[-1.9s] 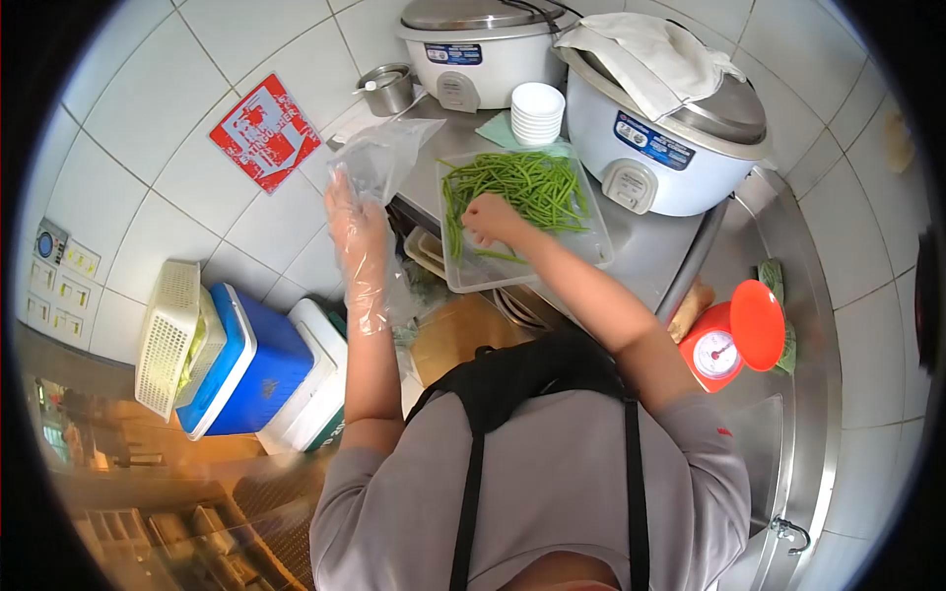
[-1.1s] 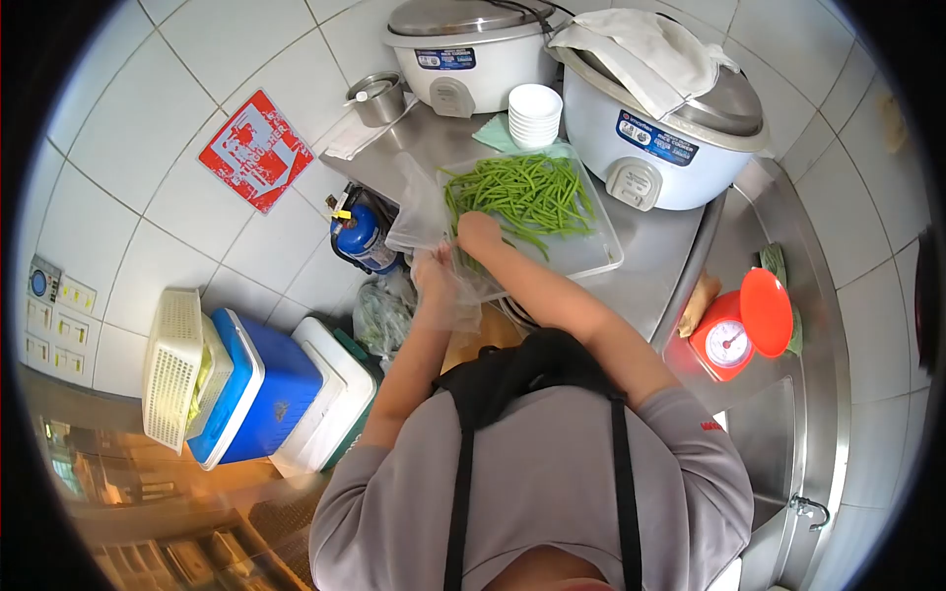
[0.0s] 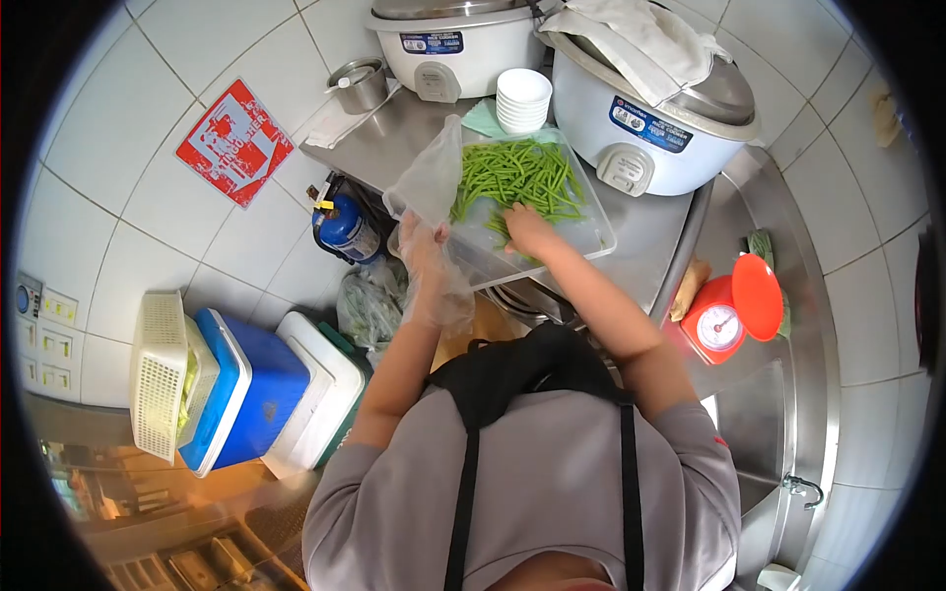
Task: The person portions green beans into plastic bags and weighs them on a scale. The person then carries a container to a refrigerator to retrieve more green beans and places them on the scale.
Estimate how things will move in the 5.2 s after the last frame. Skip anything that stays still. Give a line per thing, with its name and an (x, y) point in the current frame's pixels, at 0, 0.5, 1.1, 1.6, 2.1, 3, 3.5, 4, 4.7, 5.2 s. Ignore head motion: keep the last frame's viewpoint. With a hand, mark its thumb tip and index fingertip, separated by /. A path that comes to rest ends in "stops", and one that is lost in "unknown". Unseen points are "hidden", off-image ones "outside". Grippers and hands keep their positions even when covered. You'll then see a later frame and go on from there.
clear plastic bag: (429, 180) (440, 177) (456, 180) (490, 201) (503, 197) (390, 141) (379, 157) (399, 161) (461, 173) (494, 191)
bunch of green beans: hidden (519, 223) (544, 190) (508, 170) (503, 209) hidden hidden hidden hidden hidden
bunch of green beans: hidden hidden hidden hidden hidden hidden (453, 189) (481, 170) (537, 176) (542, 100)
left hand: (427, 225)/(415, 208) (431, 213)/(414, 200) (434, 211)/(421, 178) (486, 209)/(495, 170) (498, 179)/(504, 139) (373, 154)/(362, 111) (358, 163)/(347, 128) (383, 164)/(373, 129) (442, 173)/(442, 138) (491, 170)/(495, 139)
right hand: (510, 248)/(509, 221) (526, 231)/(522, 223) (539, 192)/(538, 179) (506, 181)/(491, 162) (515, 189)/(498, 182) (481, 200)/(439, 168) (447, 193)/(444, 170) (494, 162)/(476, 152) (534, 175)/(532, 159) (527, 100)/(523, 82)

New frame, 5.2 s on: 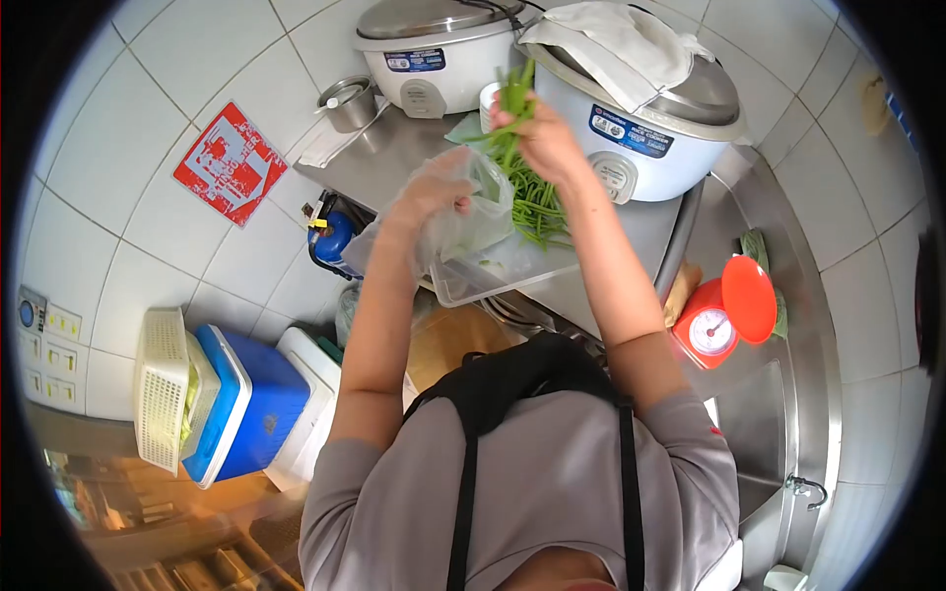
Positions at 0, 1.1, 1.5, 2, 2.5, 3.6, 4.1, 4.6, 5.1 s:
clear plastic bag: (473, 207) (474, 208) (452, 192) (403, 163) (416, 165) (474, 204) (484, 199) (480, 213) (471, 217)
bunch of green beans: (513, 115) (485, 225) hidden hidden hidden hidden hidden hidden hidden
bunch of green beans: hidden hidden hidden (482, 188) (501, 169) (531, 180) (536, 180) (514, 156) (530, 167)
left hand: (468, 187)/(473, 156) (455, 180)/(469, 155) (424, 183)/(431, 149) (376, 153)/(380, 121) (388, 147)/(392, 119) (504, 167)/(501, 148) (514, 163)/(509, 149) (480, 156)/(485, 161) (454, 152)/(460, 166)
right hand: (498, 117)/(494, 98) (468, 193)/(475, 187) (504, 196)/(520, 178) (500, 207)/(491, 180) (507, 180)/(501, 149) (514, 178)/(508, 151) (522, 187)/(514, 178) (506, 164)/(515, 145) (522, 163)/(531, 150)

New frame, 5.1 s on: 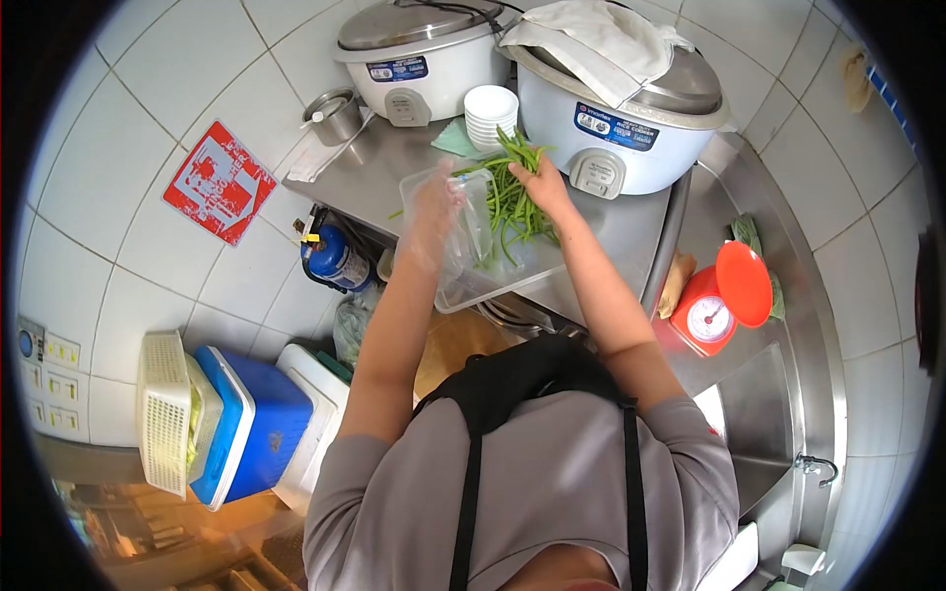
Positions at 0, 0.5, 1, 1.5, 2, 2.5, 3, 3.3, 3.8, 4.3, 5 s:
clear plastic bag: (463, 222) (464, 219) (471, 216) (478, 215) (470, 197) (475, 189) (478, 205) (476, 203) (469, 195) (455, 214) (467, 205)
bunch of green beans: (519, 168) (517, 183) (526, 178) (527, 177) (520, 196) (522, 199) (513, 179) (514, 173) (544, 130) (433, 176) (470, 213)
left hand: (442, 158)/(449, 172) (442, 145)/(453, 150) (474, 172)/(464, 169) (453, 183)/(452, 173) (475, 178)/(455, 166) (462, 163)/(445, 167) (491, 174)/(485, 178) (475, 166)/(474, 175) (449, 182)/(438, 152) (432, 200)/(432, 172) (424, 183)/(440, 167)
right hand: (510, 165)/(518, 152) (499, 188)/(501, 181) (508, 169)/(514, 170) (514, 173)/(523, 173) (515, 208)/(523, 184) (523, 208)/(521, 189) (487, 170)/(495, 164) (494, 158)/(496, 157) (533, 115)/(533, 107) (437, 192)/(424, 173) (475, 205)/(482, 190)

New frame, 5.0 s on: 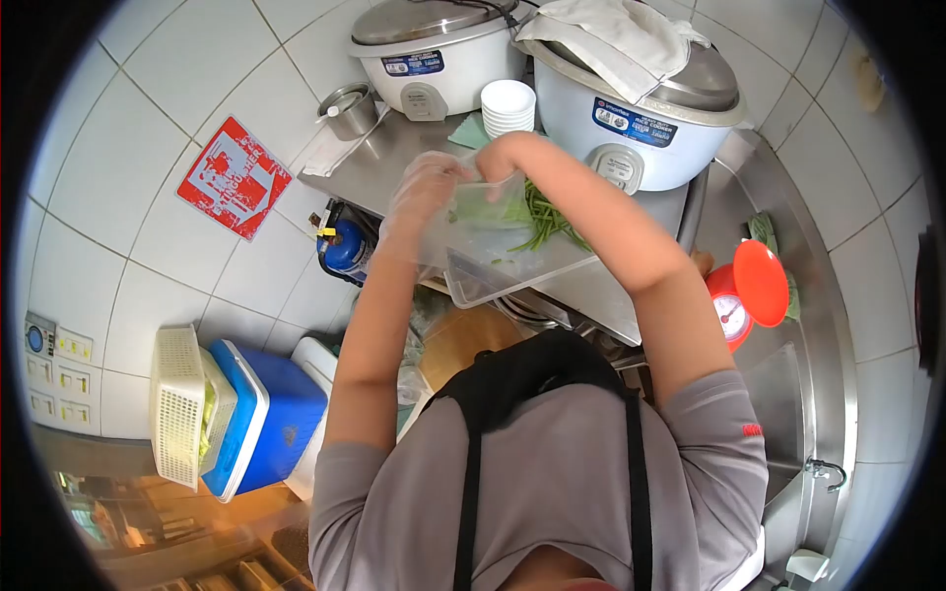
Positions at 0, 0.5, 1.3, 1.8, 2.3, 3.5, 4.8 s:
clear plastic bag: (485, 199) (476, 178) (458, 198) (480, 186) (482, 187) (315, 196) (322, 298)
left hand: (441, 178)/(458, 162) (437, 167)/(450, 141) (463, 159)/(474, 137) (459, 148)/(473, 122) (488, 148)/(504, 117) (284, 187)/(263, 162) (282, 302)/(274, 283)
right hand: (493, 200)/(499, 185) (493, 152)/(487, 152) (437, 186)/(433, 200) (466, 160)/(464, 164) (463, 186)/(457, 177) (445, 206)/(439, 199) (462, 178)/(468, 177)

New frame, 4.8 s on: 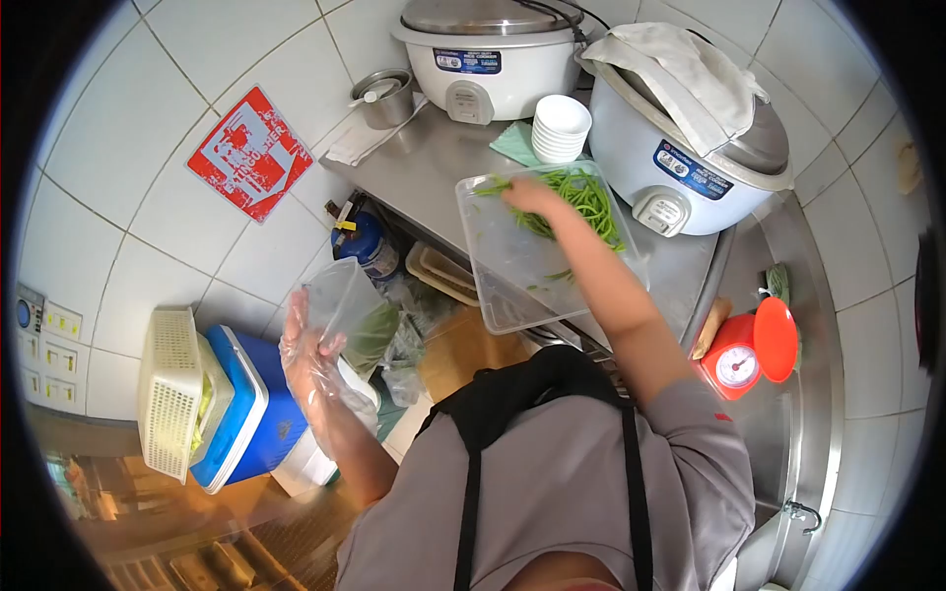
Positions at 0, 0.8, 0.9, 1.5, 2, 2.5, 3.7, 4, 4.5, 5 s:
clear plastic bag: (355, 316) (425, 229) (451, 203) (509, 222) (507, 219) (506, 223) (518, 224) stops
bunch of green beans: (525, 199) (541, 200) (547, 197) (581, 215) (577, 214) (581, 216) (527, 181) (533, 243) (542, 245) (534, 248)
left hand: (310, 319)/(298, 293) (393, 229)/(382, 176) (418, 199)/(411, 143) (503, 200)/(498, 160) (494, 205)/(489, 163) (493, 209)/(498, 180) (524, 201)/(534, 167) (536, 205)/(547, 174) (510, 195)/(524, 175) (492, 189)/(510, 178)
right hand: (507, 194)/(512, 193) (545, 224)/(548, 213) (549, 221)/(552, 209) (573, 224)/(588, 200) (567, 220)/(571, 198) (569, 227)/(572, 199) (523, 200)/(517, 179) (546, 231)/(526, 217) (551, 202)/(549, 187) (554, 210)/(554, 204)

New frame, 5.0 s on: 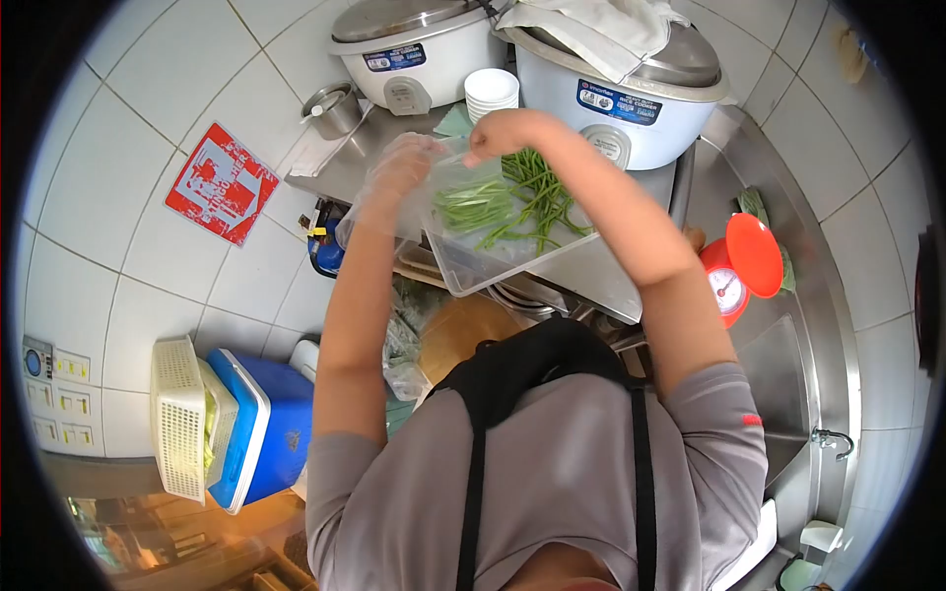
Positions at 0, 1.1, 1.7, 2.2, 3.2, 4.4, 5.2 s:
clear plastic bag: (467, 186) (771, 228) (732, 274) (735, 266) stops
left hand: (422, 159)/(438, 147) (785, 205)/(802, 205) (595, 209)/(585, 171) (409, 236)/(386, 213) (420, 231)/(408, 209) (456, 226)/(454, 203) (505, 176)/(523, 190)
right hand: (483, 165)/(484, 160) (819, 263)/(811, 251) (738, 221)/(743, 201) (499, 236)/(494, 231) (482, 218)/(475, 212) (552, 199)/(569, 199) (557, 213)/(551, 201)

